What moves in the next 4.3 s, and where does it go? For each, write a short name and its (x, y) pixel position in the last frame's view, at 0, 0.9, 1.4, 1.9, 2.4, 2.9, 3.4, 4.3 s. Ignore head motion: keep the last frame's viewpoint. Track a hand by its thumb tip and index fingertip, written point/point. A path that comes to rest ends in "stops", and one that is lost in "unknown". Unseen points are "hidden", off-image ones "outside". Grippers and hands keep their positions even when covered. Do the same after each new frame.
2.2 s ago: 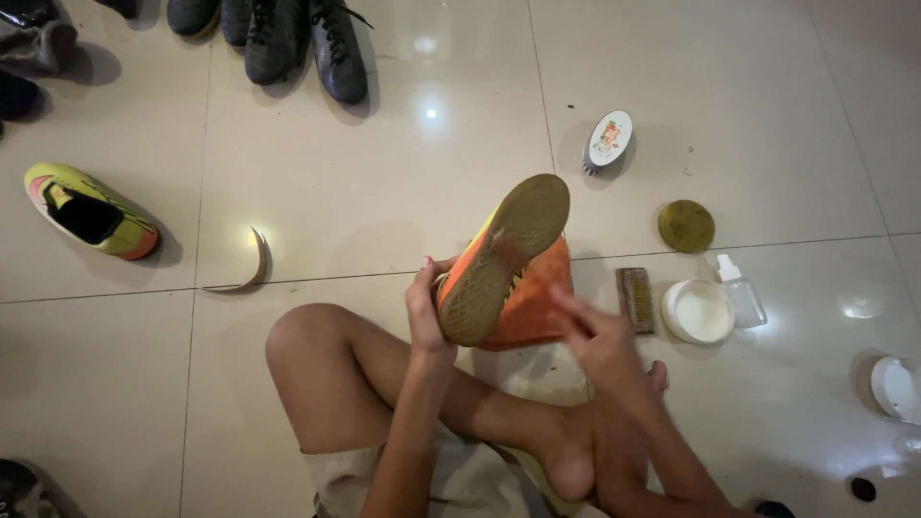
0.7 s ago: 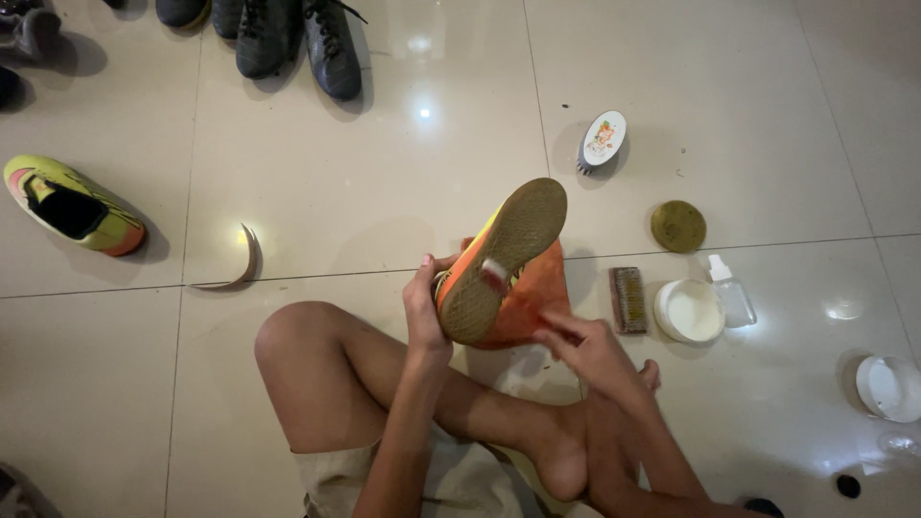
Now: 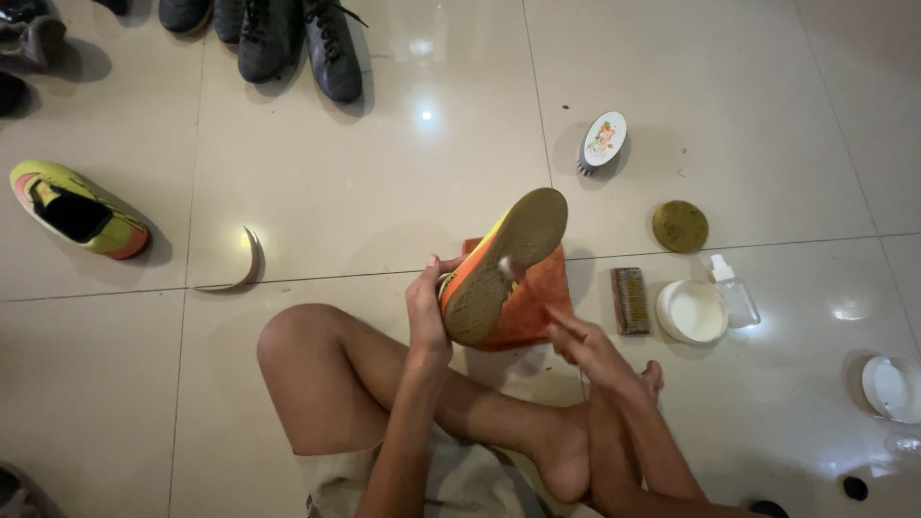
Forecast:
red toothbrush: (541, 302) (548, 295) (525, 320) (543, 295) (547, 295) (543, 298) (529, 317) (532, 306)
right hand: (553, 328)/(546, 306) (564, 314)/(558, 304) (544, 333)/(543, 325) (562, 312)/(557, 302) (564, 313)/(559, 306) (558, 316)/(555, 307) (545, 333)/(542, 323) (551, 328)/(550, 316)

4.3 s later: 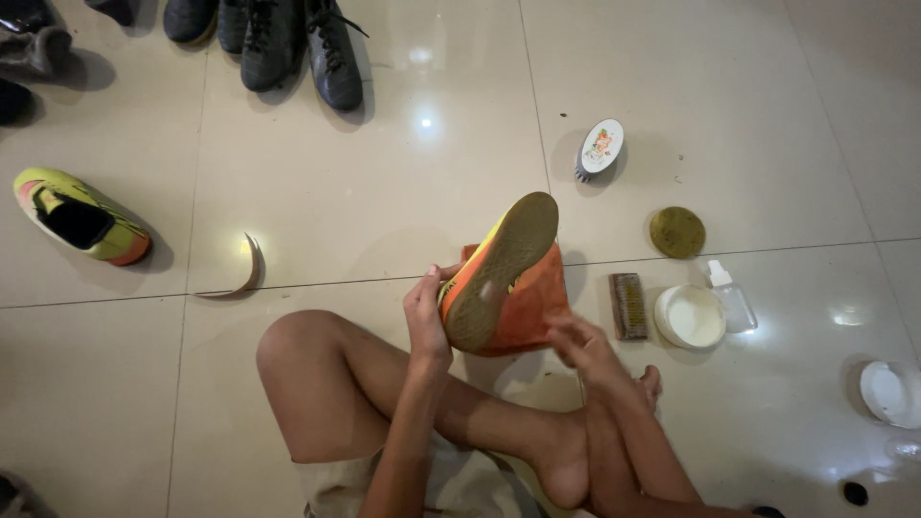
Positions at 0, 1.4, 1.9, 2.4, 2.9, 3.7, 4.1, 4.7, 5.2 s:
yellow and orange soccer shoe: (497, 272) (498, 270) (491, 265) (487, 263) (489, 263) (493, 254) stops
red toothbrush: (531, 312) (539, 297) (534, 299) (528, 303) (516, 323) (534, 297) (542, 293) (528, 306) (515, 316)
left hand: (436, 264)/(462, 262) (439, 263)/(471, 260) (429, 262)/(455, 256) (425, 262)/(450, 258) (426, 261)/(451, 257) (413, 255)/(452, 254) (414, 258)/(450, 258) (414, 258)/(452, 260) (420, 253)/(453, 254)
right hand: (550, 334)/(548, 322) (561, 320)/(551, 309) (556, 325)/(547, 311) (551, 333)/(542, 311) (540, 346)/(529, 327) (555, 327)/(545, 314) (557, 322)/(548, 300) (542, 330)/(537, 320) (542, 339)/(531, 320)

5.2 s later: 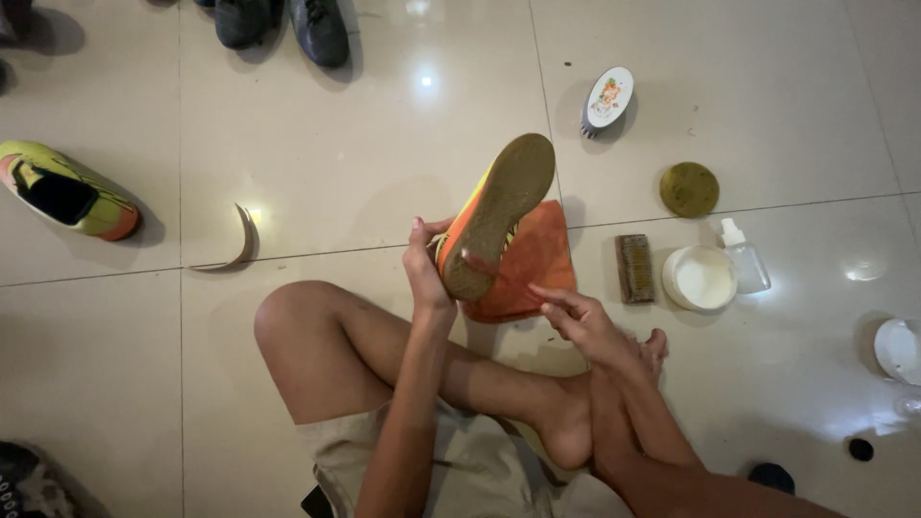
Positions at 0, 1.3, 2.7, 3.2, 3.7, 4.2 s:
yellow and orange soccer shoe: (495, 217) (479, 204) (471, 207) (476, 211) (466, 211) (466, 210)
red toothbrush: (517, 283) (512, 285) (629, 266) (738, 324) (750, 310) (743, 320)
left hand: (415, 220)/(451, 220) (410, 213)/(440, 214) (390, 223)/(420, 225) (397, 231)/(426, 233) (388, 233)/(418, 233) (388, 234)/(415, 234)
right hand: (545, 306)/(534, 287) (546, 305)/(539, 291) (650, 306)/(647, 300) (769, 350)/(766, 343) (797, 340)/(786, 332) (784, 351)/(775, 344)

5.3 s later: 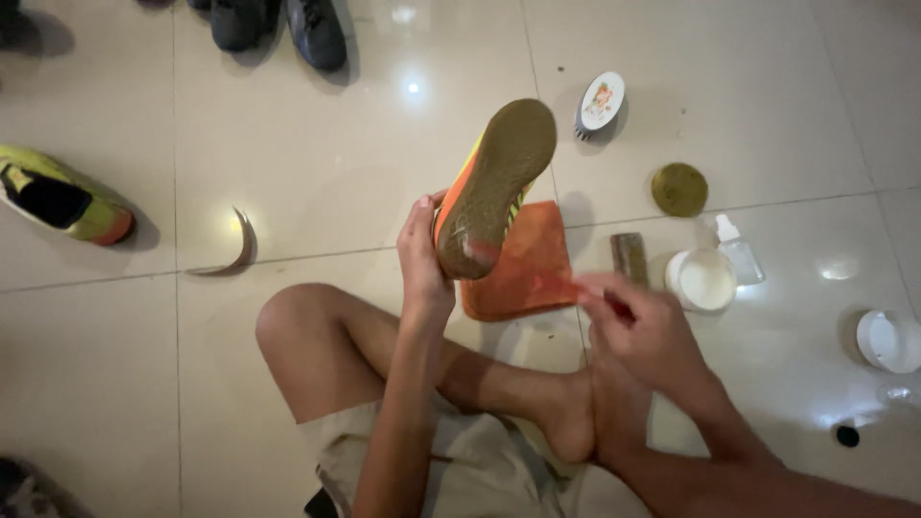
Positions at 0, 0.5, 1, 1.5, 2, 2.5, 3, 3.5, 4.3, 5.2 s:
yellow and orange soccer shoe: (494, 189) (493, 200) (497, 219) (496, 216) (497, 217) (509, 226) (518, 223) (505, 189) (542, 139) (543, 172)
red toothbrush: (535, 275) (525, 265) (521, 277) (512, 303) (533, 272) (528, 285) (528, 293) (526, 276) (551, 271) (551, 249)
left hand: (424, 197)/(446, 191) (424, 210)/(445, 201) (428, 225)/(449, 218) (427, 223)/(448, 220) (426, 223)/(448, 221) (439, 218)/(465, 220) (442, 211)/(473, 220) (432, 187)/(459, 196) (445, 138)/(483, 143) (453, 162)/(489, 172)
right hand: (584, 301)/(578, 283) (558, 295)/(553, 272) (546, 299)/(539, 277) (543, 314)/(535, 301) (564, 294)/(559, 274) (560, 302)/(553, 283) (553, 306)/(550, 294) (553, 292)/(548, 279) (579, 292)/(578, 275) (584, 273)/(582, 255)

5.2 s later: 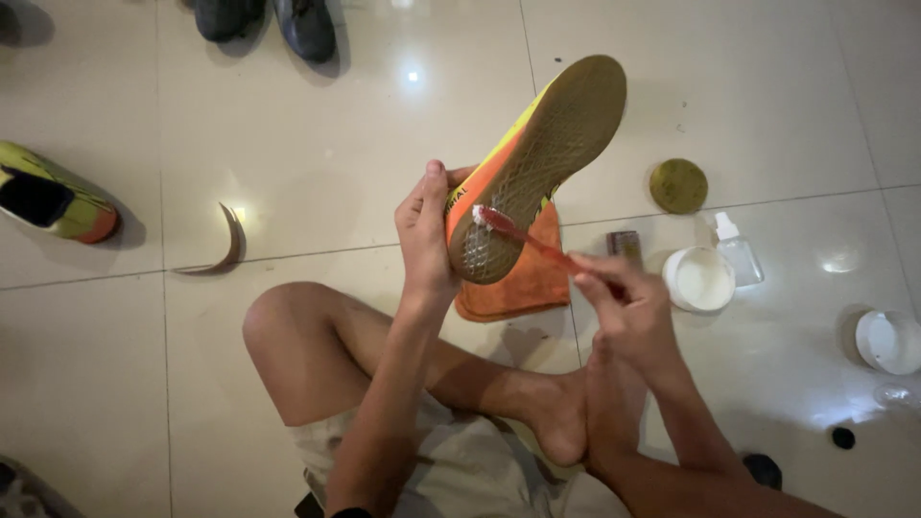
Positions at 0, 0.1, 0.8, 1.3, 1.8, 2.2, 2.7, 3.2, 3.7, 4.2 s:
yellow and orange soccer shoe: (532, 170) (530, 167) (548, 180) (526, 164) (516, 154) (473, 136) (464, 135) (468, 138) (464, 138) (457, 134)
red toothbrush: (541, 249) (533, 276) (547, 267) (546, 279) (530, 316) (730, 263) (753, 333) (754, 318) (747, 323) (746, 327)
left hand: (438, 159)/(477, 170) (431, 158)/(472, 169) (458, 159)/(498, 172) (431, 158)/(472, 167) (418, 161)/(459, 166) (370, 156)/(419, 156) (366, 156)/(412, 155) (371, 157)/(417, 156) (368, 157)/(414, 155) (362, 156)/(408, 155)
right hand: (575, 274)/(573, 256) (562, 300)/(559, 280) (579, 286)/(572, 269) (579, 298)/(575, 281) (567, 330)/(559, 315) (741, 305)/(740, 285) (775, 359)/(776, 350) (786, 344)/(779, 334) (776, 343)/(772, 337) (775, 349)/(771, 342)

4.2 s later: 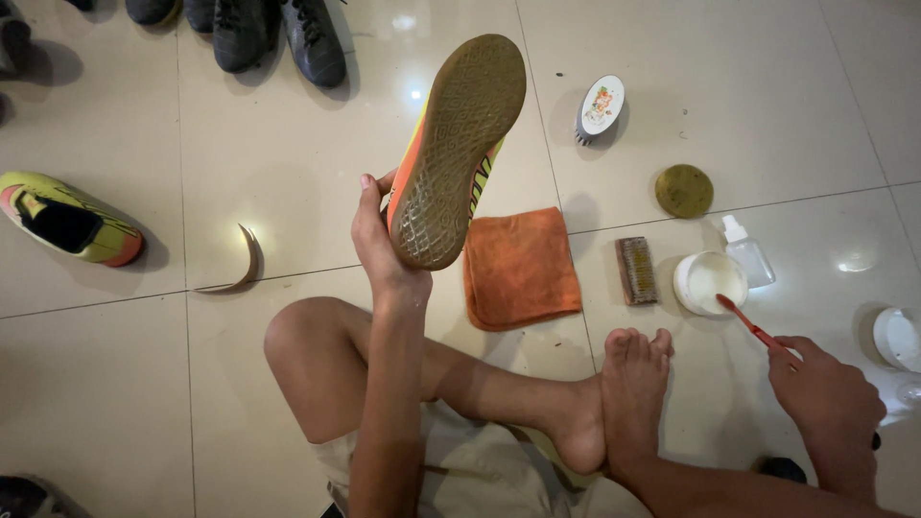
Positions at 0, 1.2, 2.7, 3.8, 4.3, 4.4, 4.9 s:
yellow and orange soccer shoe: (455, 152) (452, 147) (496, 154) (521, 174) (518, 182) (525, 190) (544, 202)
red toothbrush: (754, 329) (737, 333) (570, 258) (568, 264) (546, 297) (565, 275) (573, 261)
left hand: (365, 178)/(408, 175) (363, 173)/(408, 168) (409, 178)/(441, 169) (431, 186)/(464, 186) (428, 189)/(462, 191) (438, 189)/(473, 194) (461, 197)/(490, 203)
right hand: (785, 351)/(781, 344) (761, 356)/(755, 352) (608, 294)/(607, 264) (603, 289)/(593, 271) (576, 319)/(574, 301) (604, 298)/(597, 281) (604, 290)/(596, 272)

